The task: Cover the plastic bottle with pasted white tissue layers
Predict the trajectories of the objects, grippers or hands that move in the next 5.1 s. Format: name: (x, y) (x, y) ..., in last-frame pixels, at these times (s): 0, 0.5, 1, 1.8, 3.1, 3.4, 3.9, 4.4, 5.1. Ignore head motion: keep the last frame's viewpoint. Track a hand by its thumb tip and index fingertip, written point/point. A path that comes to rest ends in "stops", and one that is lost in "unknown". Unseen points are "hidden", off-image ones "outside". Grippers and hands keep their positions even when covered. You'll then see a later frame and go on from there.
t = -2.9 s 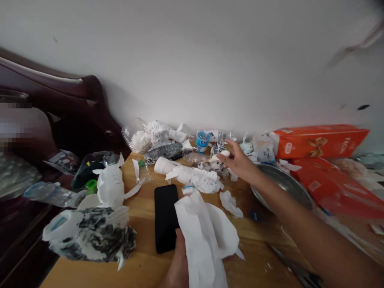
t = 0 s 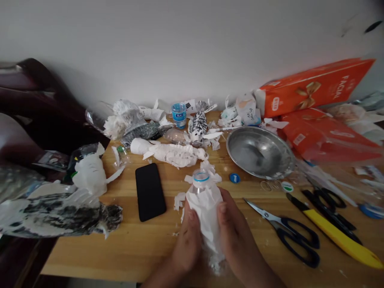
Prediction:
plastic bottle wrapped in white tissue: (208, 216) (212, 216) (218, 214) (209, 216) (202, 207) (198, 200) (192, 197) (197, 201) (194, 198)
left hand: (192, 207)/(198, 192) (179, 209)/(196, 186) (207, 219)/(201, 191) (189, 193)/(205, 187) (193, 197)/(192, 184) (187, 191)/(184, 179) (183, 197)/(171, 185) (190, 203)/(179, 182) (195, 202)/(161, 182)
right hand: (219, 203)/(209, 188) (222, 196)/(210, 182) (237, 194)/(216, 181) (249, 195)/(236, 172) (204, 224)/(210, 189) (209, 229)/(208, 205) (211, 228)/(204, 222) (219, 220)/(214, 217) (219, 227)/(219, 227)

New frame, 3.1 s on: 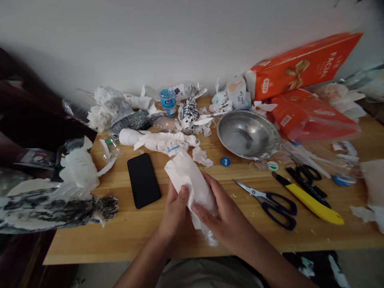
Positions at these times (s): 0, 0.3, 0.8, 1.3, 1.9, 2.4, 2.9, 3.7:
plastic bottle wrapped in white tissue: (192, 190) (188, 184) (182, 182) (187, 185) (184, 182) (181, 181) (183, 185) (190, 196)
left hand: (183, 182)/(182, 170) (177, 177)/(175, 166) (172, 183)/(162, 173) (180, 188)/(170, 170) (184, 186)/(152, 171) (176, 187)/(178, 176) (194, 209)/(181, 177) (168, 187)/(195, 179)
right hand: (194, 205)/(199, 173) (199, 209)/(196, 187) (200, 208)/(194, 203) (207, 200)/(202, 197) (207, 206)/(207, 206) (202, 206)/(200, 205) (200, 207)/(201, 208) (201, 201)/(203, 182)

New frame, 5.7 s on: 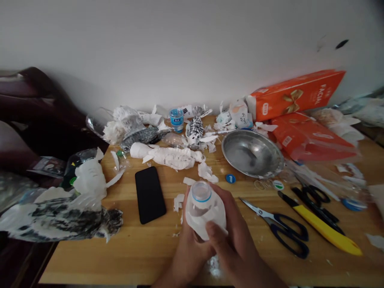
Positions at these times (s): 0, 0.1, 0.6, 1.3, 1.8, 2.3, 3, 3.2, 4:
plastic bottle wrapped in white tissue: (205, 214) (208, 214) (229, 220) (192, 220) (181, 209) (183, 191) (182, 195) (182, 197) (184, 197)
left hand: (224, 232)/(199, 192) (227, 237)/(204, 194) (250, 247)/(230, 206) (166, 200)/(188, 187) (157, 193)/(185, 188) (177, 191)/(177, 177) (165, 192)/(191, 184) (163, 192)/(188, 184) (168, 199)/(194, 190)
right hand: (206, 223)/(209, 189) (211, 220)/(211, 190) (246, 212)/(222, 195) (214, 186)/(202, 172) (177, 218)/(190, 185) (195, 221)/(200, 188) (199, 223)/(196, 190) (197, 234)/(195, 196) (187, 218)/(196, 185)

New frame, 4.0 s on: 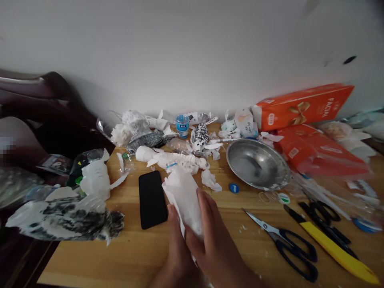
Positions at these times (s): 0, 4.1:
plastic bottle wrapped in white tissue: (187, 204) (168, 207)
left hand: (172, 205)/(197, 197) (159, 205)/(168, 196)
right hand: (190, 225)/(200, 193) (191, 159)/(194, 156)

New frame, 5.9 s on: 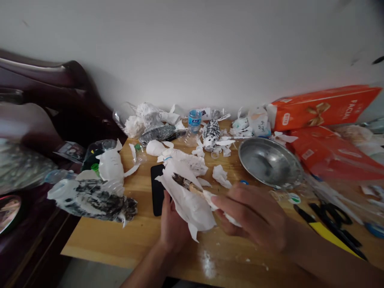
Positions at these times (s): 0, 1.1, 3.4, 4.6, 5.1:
left hand: (171, 189)/(190, 181) (173, 190)/(189, 179) (174, 188)/(188, 180) (169, 189)/(187, 182) (171, 190)/(193, 188)

